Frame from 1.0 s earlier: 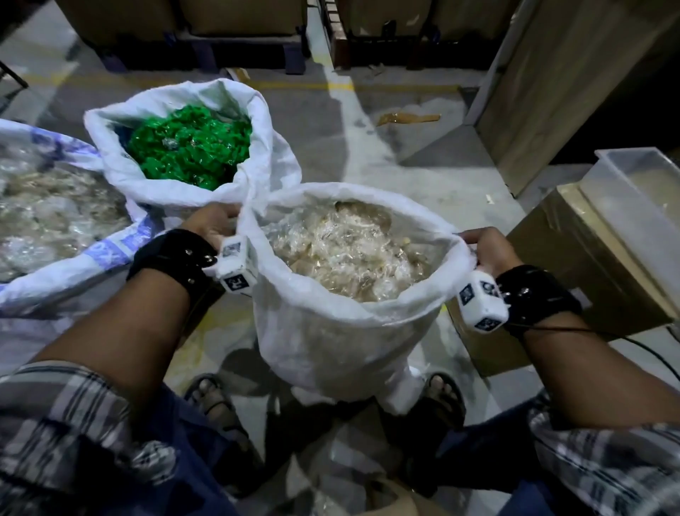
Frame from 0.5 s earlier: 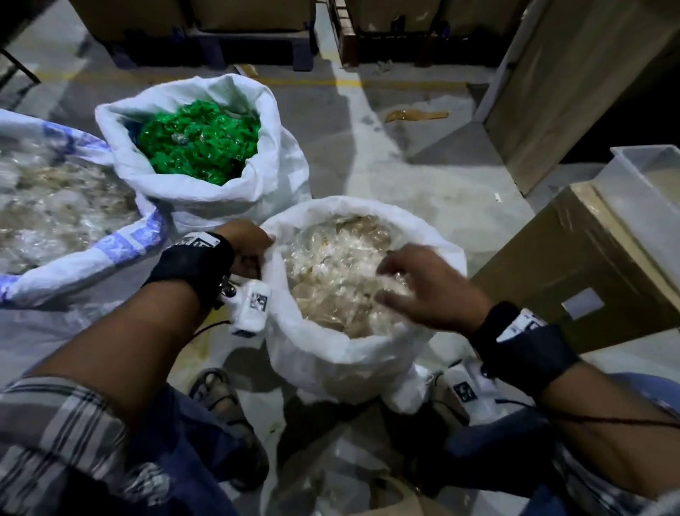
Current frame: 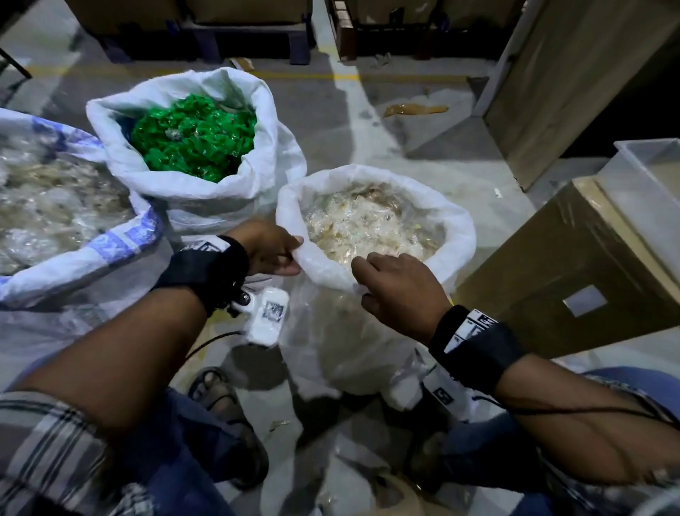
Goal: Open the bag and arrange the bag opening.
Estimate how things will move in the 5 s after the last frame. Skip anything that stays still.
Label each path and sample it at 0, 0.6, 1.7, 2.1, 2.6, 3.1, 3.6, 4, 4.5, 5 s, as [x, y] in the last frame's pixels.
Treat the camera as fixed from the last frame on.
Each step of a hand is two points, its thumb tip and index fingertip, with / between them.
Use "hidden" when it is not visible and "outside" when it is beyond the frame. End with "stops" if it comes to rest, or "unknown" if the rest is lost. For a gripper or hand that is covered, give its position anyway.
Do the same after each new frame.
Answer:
small white sack of clear plastic scraps: [367, 266] [352, 270] [349, 281] [324, 299] [348, 305] [360, 301] [369, 279] [362, 281] [364, 246] [375, 224]
left hand: [300, 243]/[298, 252] [305, 218]/[298, 232] [284, 230]/[275, 232] [276, 222]/[260, 232] [285, 214]/[289, 229] [305, 269]/[283, 293] [298, 222]/[307, 219] [303, 259]/[294, 256] [296, 190]/[288, 173] [321, 229]/[308, 198]
right hand: [377, 292]/[370, 276] [351, 293]/[355, 284] [442, 258]/[445, 246] [374, 239]/[397, 258] [425, 229]/[400, 240] [433, 218]/[434, 224] [453, 219]/[459, 216] [413, 256]/[433, 247] [457, 217]/[450, 209] [439, 219]/[450, 215]

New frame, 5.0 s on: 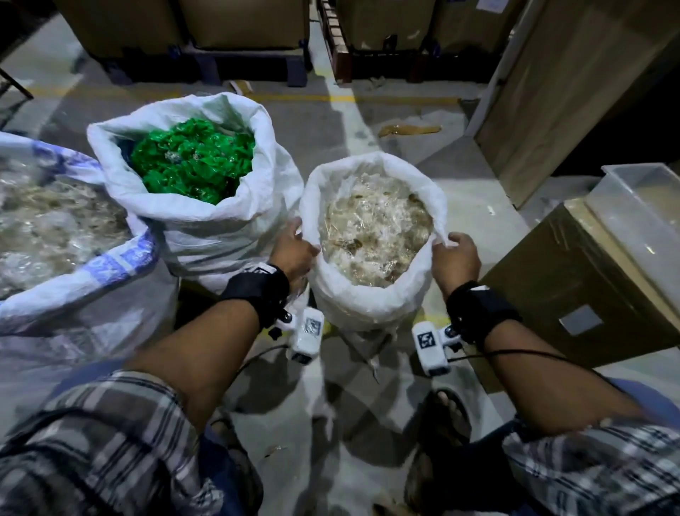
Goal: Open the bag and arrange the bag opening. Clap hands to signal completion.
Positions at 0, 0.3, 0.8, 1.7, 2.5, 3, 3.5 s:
small white sack of clear plastic scraps: [372, 247] [369, 234] [371, 198] [377, 175] outside outside hidden
left hand: [318, 251]/[305, 219] [318, 249]/[307, 227] [322, 181]/[318, 164] [340, 195]/[330, 172] [279, 152]/[283, 139] outside unknown
right hand: [435, 240]/[445, 236] [414, 242]/[423, 219] [433, 185]/[436, 161] [412, 191]/[414, 176] [349, 139]/[343, 121] outside unknown

